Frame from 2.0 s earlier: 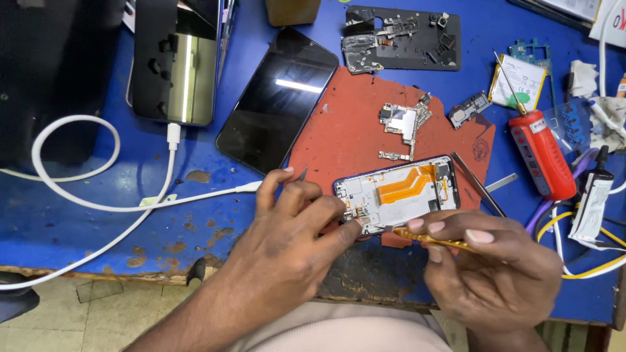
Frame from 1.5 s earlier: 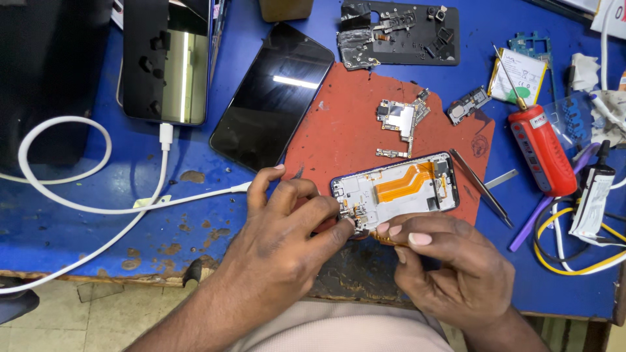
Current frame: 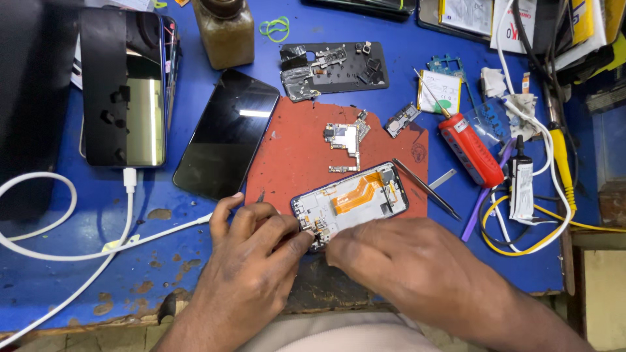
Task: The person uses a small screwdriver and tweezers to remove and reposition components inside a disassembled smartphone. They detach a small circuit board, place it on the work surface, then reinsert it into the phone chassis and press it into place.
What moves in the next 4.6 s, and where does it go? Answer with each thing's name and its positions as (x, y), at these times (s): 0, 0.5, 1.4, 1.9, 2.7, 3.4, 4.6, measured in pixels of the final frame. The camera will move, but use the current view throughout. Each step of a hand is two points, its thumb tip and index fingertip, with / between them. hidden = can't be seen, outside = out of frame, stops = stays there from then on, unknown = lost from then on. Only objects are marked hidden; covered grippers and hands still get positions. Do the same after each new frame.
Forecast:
small gold screwdriver: hidden hidden hidden hidden (425, 236) hidden (427, 250)
left hand: (292, 262)/(308, 234) (292, 259)/(305, 234) (283, 255)/(291, 235) (279, 253)/(288, 234) (320, 257)/(313, 198) (304, 232)/(303, 181) (309, 236)/(313, 189)
right hand: (352, 275)/(337, 252) (332, 266)/(335, 250) (321, 264)/(316, 249) (316, 260)/(322, 236) (405, 223)/(403, 213) (401, 246)/(399, 224) (410, 222)/(412, 206)

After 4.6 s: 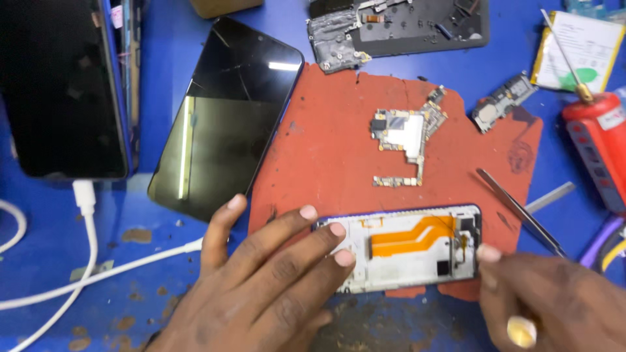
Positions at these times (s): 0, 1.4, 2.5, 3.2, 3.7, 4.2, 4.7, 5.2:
open phone chassis with orange flex cable: (399, 249) (416, 299) (420, 280) (407, 270) (409, 269) (405, 264) stops
small gold screwdriver: (519, 330) (604, 313) outside hidden hidden hidden hidden hidden
metal tweezers: (520, 212) (521, 230) (572, 209) hidden hidden outside stops
small charging-port circuit board: (433, 110) (433, 110) (433, 110) (430, 117) (438, 120) (454, 226) (409, 188) (423, 203)
left hand: (332, 316)/(345, 253) outside outside/(399, 329) outside/(439, 279) outside/(446, 291) outside (491, 260)/(496, 203) (485, 267)/(516, 195)
right hand: (491, 273)/(503, 253) (556, 278)/(586, 263) (604, 247)/outside (538, 159)/(498, 121) (540, 159)/(556, 108) (592, 336)/outside (561, 247)/(606, 210) (567, 253)/(593, 238)

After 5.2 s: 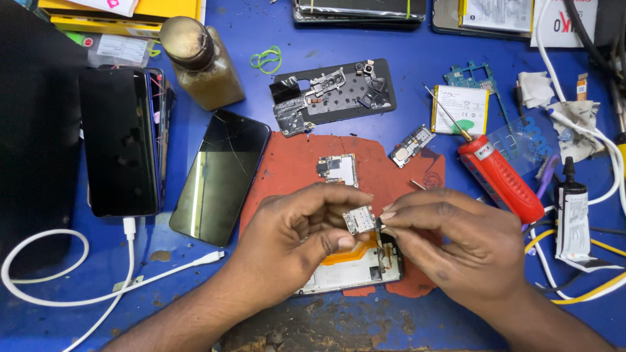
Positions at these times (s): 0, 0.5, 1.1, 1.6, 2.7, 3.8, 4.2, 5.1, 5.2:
open phone chassis with orange flex cable: (343, 261) (343, 261) (343, 261) (343, 261) (364, 265) (358, 260) stops
small charging-port circuit board: (362, 220) (364, 221) (360, 219) (402, 201) (424, 196) (389, 241) (386, 241) (394, 243) (409, 240)
left hand: (350, 240)/(364, 200) (349, 228)/(356, 214) (348, 234)/(355, 206) (354, 234)/(355, 208) (360, 279)/(384, 251) (349, 279)/(371, 251) (350, 282)/(375, 249) (352, 283)/(375, 248) (356, 281)/(380, 247)
right hand: (393, 229)/(396, 218) (391, 226)/(396, 213) (389, 228)/(392, 213) (425, 204)/(436, 188) (456, 228)/(459, 203) (402, 270)/(409, 251) (398, 271)/(407, 255) (414, 263)/(424, 259) (425, 256)/(437, 256)

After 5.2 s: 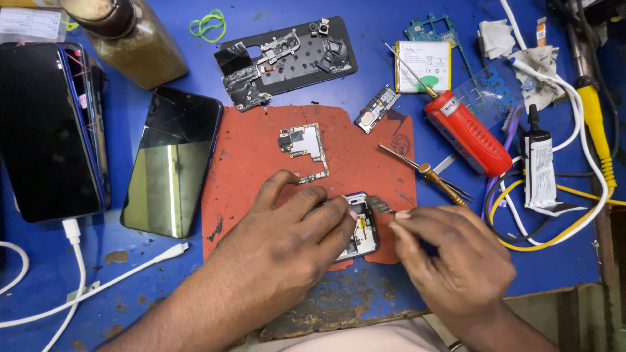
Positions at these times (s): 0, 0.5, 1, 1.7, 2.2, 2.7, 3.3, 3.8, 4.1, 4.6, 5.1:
open phone chassis with orange flex cable: (331, 232) (335, 228) (330, 228) (332, 226) (331, 223) (334, 223) (333, 222) (335, 224) (339, 220) (331, 221) (328, 222)
small charging-port circuit board: (381, 206) (380, 199) (362, 208) (363, 208) (364, 206) (365, 204) (364, 203) (365, 202) hidden hidden hidden
left hand: (325, 254)/(347, 215) (336, 255)/(360, 218) (329, 256)/(357, 221) (326, 255)/(356, 222) (333, 252)/(359, 220) (335, 251)/(358, 220) (332, 249)/(357, 218) (326, 245)/(351, 208) (348, 239)/(385, 186) (340, 233)/(376, 181) (335, 234)/(373, 180)
right hand: (395, 219)/(406, 217) (393, 218)/(404, 211) (370, 236)/(376, 223) (371, 233)/(378, 223) (372, 232)/(379, 221) (382, 229)/(384, 216) (380, 244)/(375, 212) (381, 247)/(374, 212) (383, 247)/(376, 212) (380, 239)/(373, 212) (373, 243)/(366, 209)

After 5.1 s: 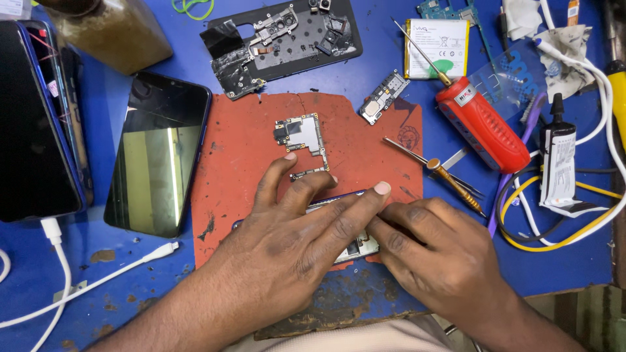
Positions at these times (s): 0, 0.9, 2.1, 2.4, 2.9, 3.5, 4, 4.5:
open phone chassis with orange flex cable: (325, 232) (328, 244) (309, 271) (292, 268) (290, 261) (290, 259) (290, 256) (297, 265)
small charging-port circuit board: hidden hidden (356, 257) (356, 257) (351, 249) (350, 240) hidden hidden
left hand: (333, 243)/(377, 186) (319, 252)/(377, 188) (301, 311)/(328, 247) (325, 313)/(324, 278) (303, 295)/(325, 257) (311, 288)/(322, 250) (311, 286)/(319, 248) (319, 300)/(320, 263)
right hand: (375, 251)/(368, 216) (436, 210)/(432, 200) (479, 230)/(488, 219) (446, 241)/(454, 235) (372, 283)/(358, 262) (370, 271)/(353, 249) (365, 271)/(336, 246) (374, 270)/(349, 252)

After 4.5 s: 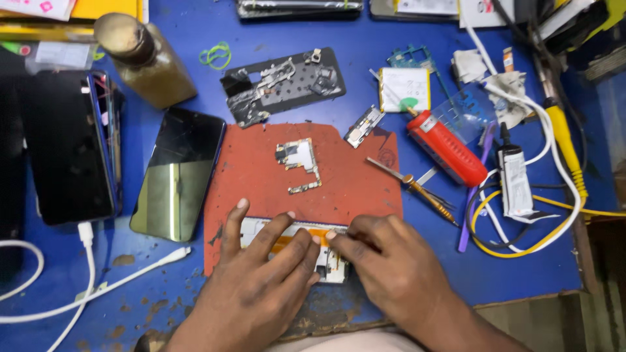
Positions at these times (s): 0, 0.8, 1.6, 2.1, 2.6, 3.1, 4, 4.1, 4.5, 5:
open phone chassis with orange flex cable: (293, 250) (287, 246) (296, 253) (295, 248) (295, 241) (289, 246) (288, 242) (287, 242) stops
metal tweezers: (404, 179) (404, 179) (404, 179) (404, 179) (404, 179) (418, 181) (436, 223) (430, 221) (413, 215) (406, 212)
left hand: (312, 279)/(312, 247) (305, 275)/(306, 246) (316, 277)/(322, 244) (334, 297)/(320, 272) (330, 285)/(339, 230) (307, 288)/(337, 236) (299, 288)/(329, 238) (301, 282)/(328, 237) (298, 269)/(328, 231) (301, 264)/(329, 232)
right hand: (357, 255)/(335, 237) (341, 261)/(325, 243) (406, 243)/(390, 231) (400, 234)/(386, 222) (462, 194)/(461, 179) (433, 193)/(437, 180) (401, 233)/(408, 216) (396, 233)/(403, 217) (382, 230)/(390, 206) (379, 228)/(386, 204)

